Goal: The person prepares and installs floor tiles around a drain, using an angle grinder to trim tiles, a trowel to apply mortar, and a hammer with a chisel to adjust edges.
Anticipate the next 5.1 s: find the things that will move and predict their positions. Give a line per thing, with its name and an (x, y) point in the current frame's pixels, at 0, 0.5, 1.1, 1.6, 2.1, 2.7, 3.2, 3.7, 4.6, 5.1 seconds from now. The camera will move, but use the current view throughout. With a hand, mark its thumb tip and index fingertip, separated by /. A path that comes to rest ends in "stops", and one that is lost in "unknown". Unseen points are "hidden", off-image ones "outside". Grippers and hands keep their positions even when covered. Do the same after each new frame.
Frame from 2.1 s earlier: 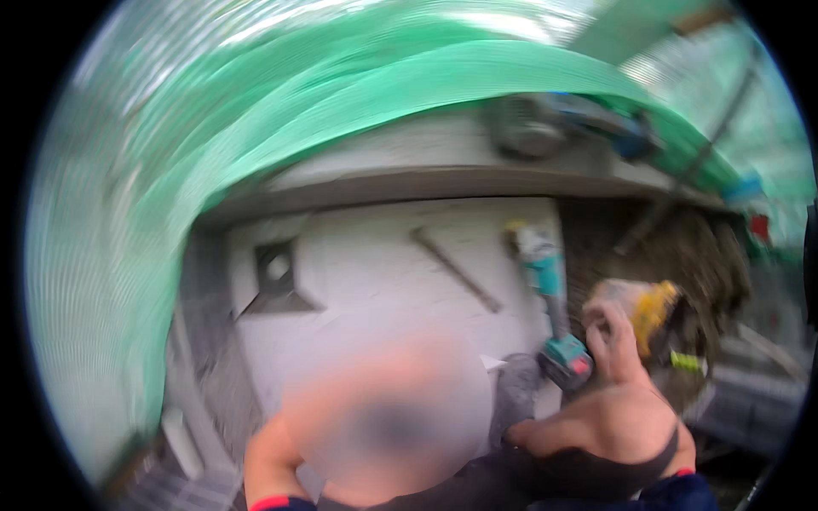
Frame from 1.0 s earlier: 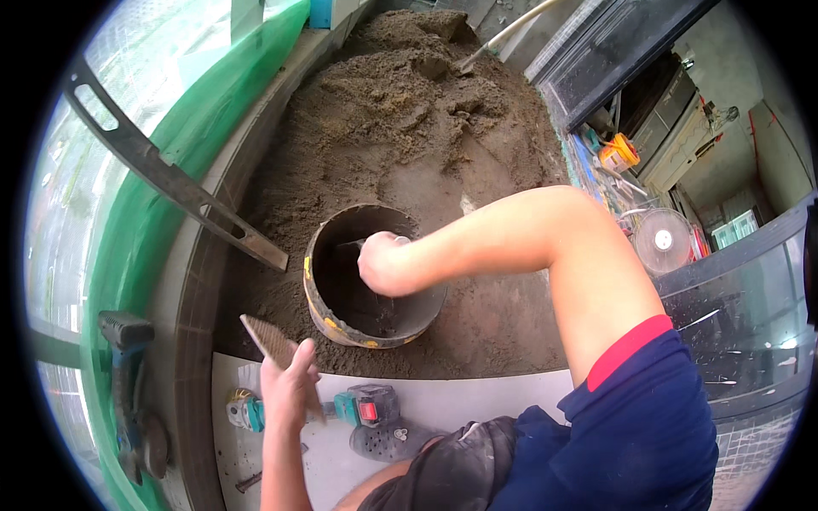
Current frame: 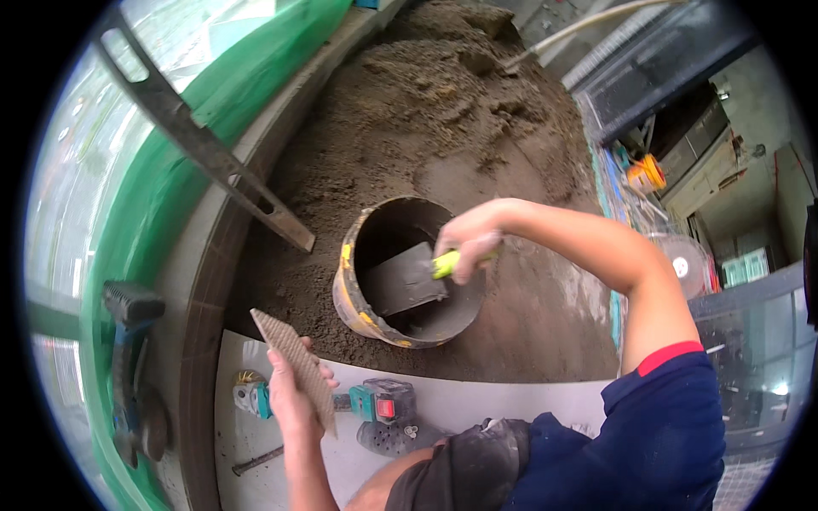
trapezoid cut tile piece: (297, 365) (312, 377) (277, 410) (274, 394) (270, 384) (309, 361) (319, 360) (318, 358) (375, 262) (366, 265)
trowel with yellow-green handle: (412, 277) (468, 265) (355, 329) (375, 347) (403, 330) (521, 310) (554, 325) (554, 355) (494, 338) (504, 334)
left hand: (275, 348)/(310, 342) (285, 358)/(304, 346) (242, 393)/(259, 373) (238, 380)/(254, 377) (236, 373)/(249, 377) (270, 349)/(289, 329) (278, 349)/(295, 326) (280, 353)/(299, 325) (385, 270)/(365, 240) (361, 268)/(340, 242)
right hand: (470, 287)/(467, 278) (540, 313)/(521, 299) (413, 401)/(407, 378) (433, 379)/(412, 365) (464, 367)/(449, 351) (522, 350)/(544, 326) (550, 353)/(561, 333) (559, 368)/(567, 371) (539, 373)/(561, 384) (553, 370)/(571, 380)

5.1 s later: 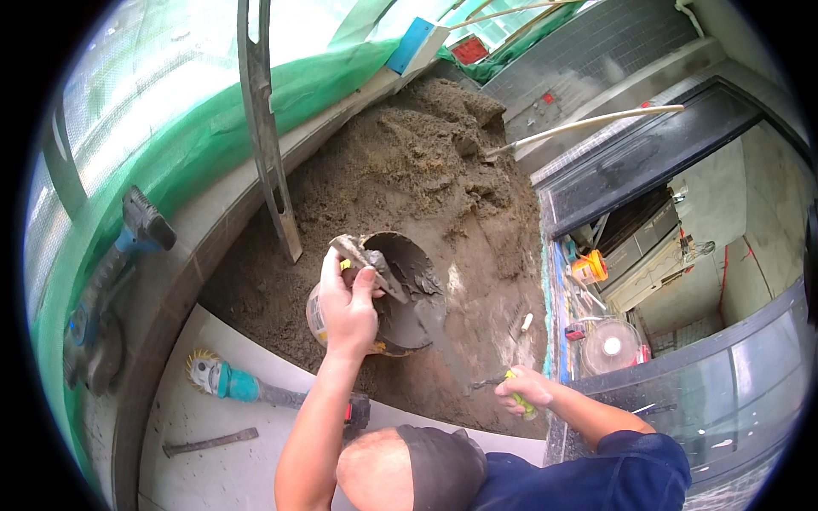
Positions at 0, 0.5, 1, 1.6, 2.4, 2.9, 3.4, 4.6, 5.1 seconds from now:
trapezoid cut tile piece: (371, 266) (366, 272) (335, 291) (331, 286) (347, 326) (358, 330) (344, 335) (345, 346) (326, 343)
trowel with yellow-green handle: (454, 359) (433, 331) (447, 319) (422, 360) (408, 313) (406, 325) (434, 296) (425, 269) (430, 280)
left hand: (369, 266)/(353, 245) (374, 290)/(359, 253) (302, 274)/(327, 256) (297, 266)/(329, 261) (327, 294)/(345, 275) (341, 300)/(358, 287) (326, 305)/(351, 300) (321, 308)/(360, 319) (296, 300)/(340, 312)
right hand: (496, 388)/(511, 398) (485, 374)/(501, 383) (492, 365)/(500, 376) (485, 396)/(483, 396) (455, 370)/(460, 355) (461, 359)/(473, 377) (472, 349)/(479, 341) (466, 324)/(470, 318) (468, 335)/(473, 325)

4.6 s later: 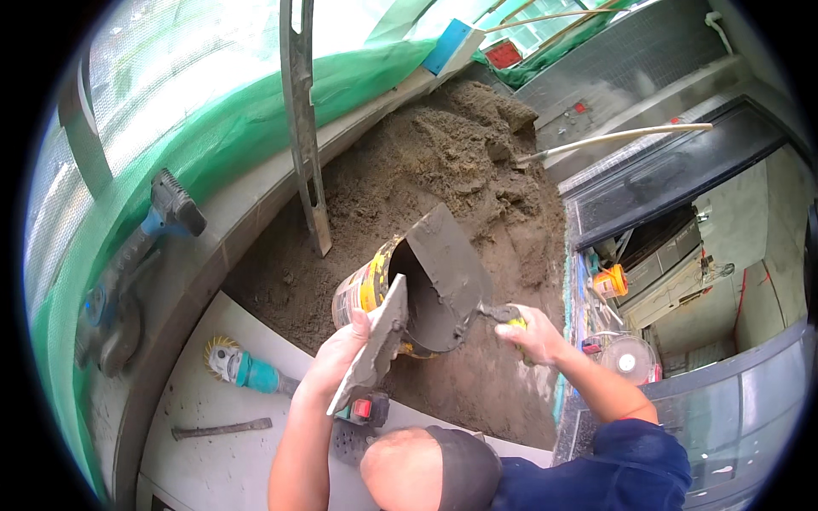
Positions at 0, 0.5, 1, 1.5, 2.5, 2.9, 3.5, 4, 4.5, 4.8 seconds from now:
trapezoid cut tile piece: (374, 345) (355, 341) (345, 302) (340, 296) (349, 321) (365, 323) (231, 468) outside stops
trowel with yellow-green handle: (458, 273) (461, 284) (418, 362) (420, 367) (439, 326) (433, 315) (477, 316) (464, 348) (441, 398) (441, 398)
left hand: (354, 306)/(391, 319) (329, 295)/(371, 310) (321, 267)/(356, 269) (304, 263)/(340, 260) (329, 292)/(350, 271) (337, 293)/(366, 279) (230, 467)/(250, 469) outside outside outside
right hand: (495, 331)/(498, 325) (495, 342)/(499, 332) (486, 390)/(479, 370) (484, 394)/(477, 360) (488, 369)/(493, 370) (478, 368)/(486, 357) (517, 328)/(513, 313) (395, 369)/(395, 353) (257, 416)/(252, 393) (252, 422)/(250, 399)

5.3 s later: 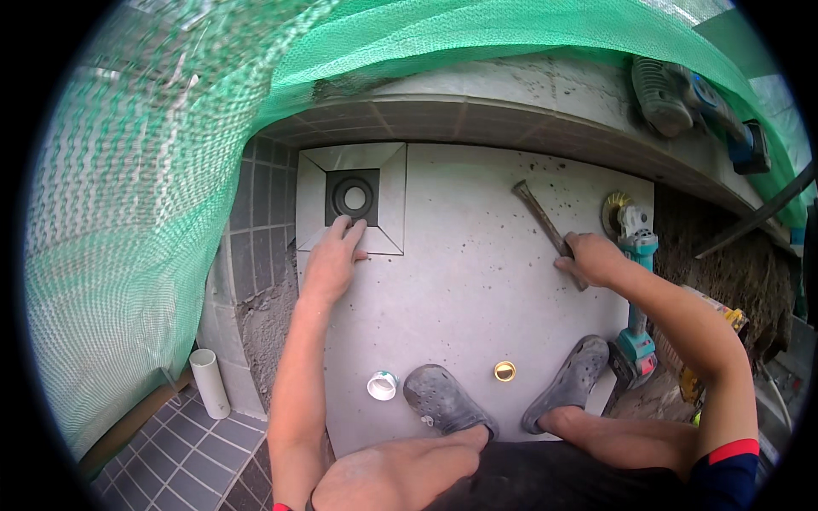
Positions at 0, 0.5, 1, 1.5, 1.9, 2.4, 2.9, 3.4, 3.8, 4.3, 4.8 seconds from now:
trapezoid cut tile piece: (362, 241) (350, 243) (342, 251) (339, 253) (335, 256) (329, 256) (322, 255) (315, 255) (308, 258) (308, 259) (319, 257)
steel chisel: (550, 233) (549, 237) (438, 180) (388, 190) (371, 214) (366, 211) (365, 210) (304, 184) (316, 203) (325, 196) (340, 212)
left hand: (360, 251)/(360, 223) (370, 260)/(347, 221) (376, 259)/(347, 221) (381, 262)/(347, 220) (387, 267)/(346, 219) unknown
right hand: (560, 263)/(574, 251) (552, 256)/(567, 250) (434, 233)/(442, 215) (372, 214)/(381, 200) (361, 234)/(367, 223) (359, 234)/(366, 226) (352, 232)/(368, 233) (297, 218)/(319, 208) (311, 232)/(330, 224) (314, 220)/(323, 209) (338, 239)/(346, 230)

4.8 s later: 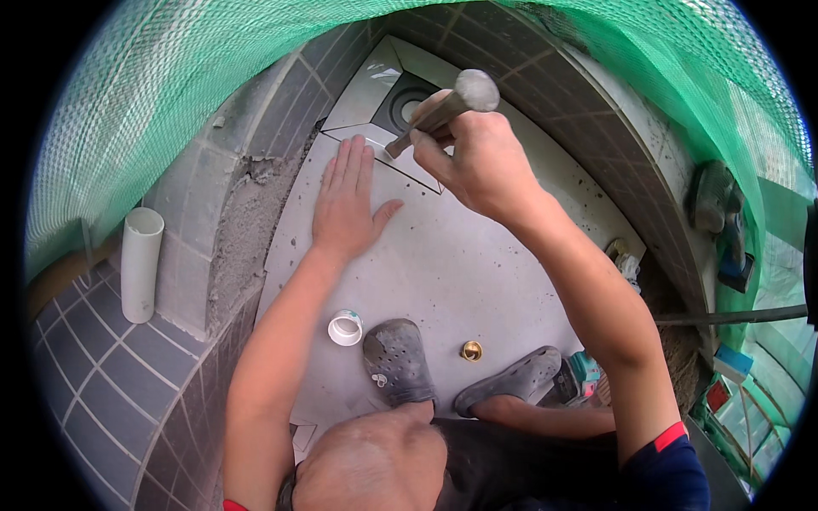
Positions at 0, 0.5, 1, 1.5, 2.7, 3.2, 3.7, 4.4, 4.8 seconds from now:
trapezoid cut tile piece: (381, 149) (403, 156) (402, 154) (387, 149) (407, 155) (400, 152) (407, 157) (423, 165) (424, 165)
steel chisel: (437, 116) (464, 105) (451, 114) (463, 98) (468, 124) (505, 114) (480, 144) (525, 135) (524, 142)
left hand: (395, 201)/(366, 146) (386, 157)/(393, 127) (385, 154)/(394, 129) (412, 216)/(405, 169) (388, 157)/(397, 130) (424, 232)/(421, 183) (387, 186)/(390, 151) (385, 158)/(394, 155) (387, 156)/(399, 154)
right hand: (419, 142)/(428, 138) (441, 125)/(452, 128) (432, 137)/(452, 145) (437, 116)/(446, 128) (442, 140)/(456, 154) (478, 124)/(484, 124) (460, 161)/(463, 163) (504, 138)/(507, 137) (503, 147)/(507, 145)

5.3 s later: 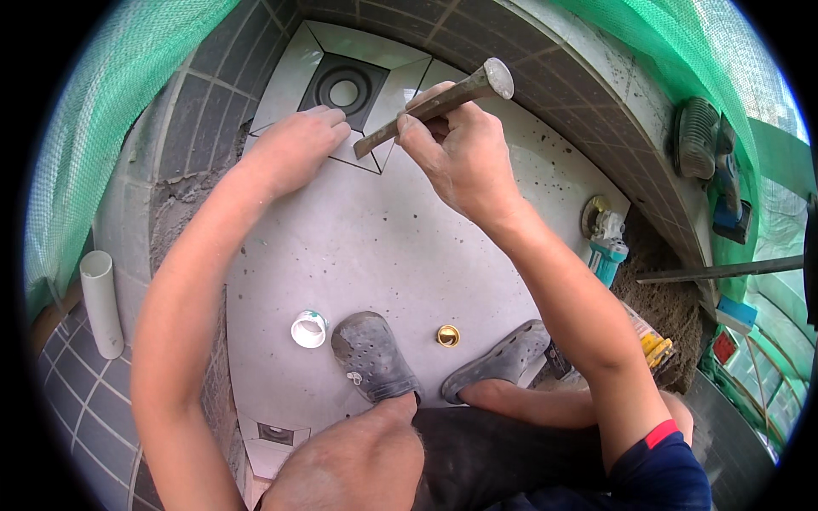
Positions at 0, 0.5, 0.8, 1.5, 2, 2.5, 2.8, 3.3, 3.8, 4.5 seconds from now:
trapezoid cut tile piece: (345, 148) (345, 148) (330, 142) (320, 140) (320, 140) (320, 140) (320, 140) (308, 134) stops
steel chisel: (429, 110) (428, 106) (436, 101) (433, 100) (425, 94) (375, 98) (461, 71) (511, 253) (505, 239) (502, 240)
left hand: (314, 150)/(330, 141) (313, 157)/(327, 141) (336, 185)/(322, 136) (350, 204)/(326, 152) (348, 201)/(307, 149) (343, 198)/(300, 149) (329, 177)/(288, 139) (393, 137)/(361, 124) (385, 141)/(360, 124) (392, 137)/(360, 136)
right hand: (405, 124)/(415, 120) (402, 121)/(411, 117) (406, 114)/(415, 112) (403, 109)/(415, 106) (397, 103)/(405, 98) (345, 112)/(357, 109) (420, 86)/(434, 85) (511, 248)/(514, 253) (507, 234)/(509, 241) (499, 232)/(509, 245)

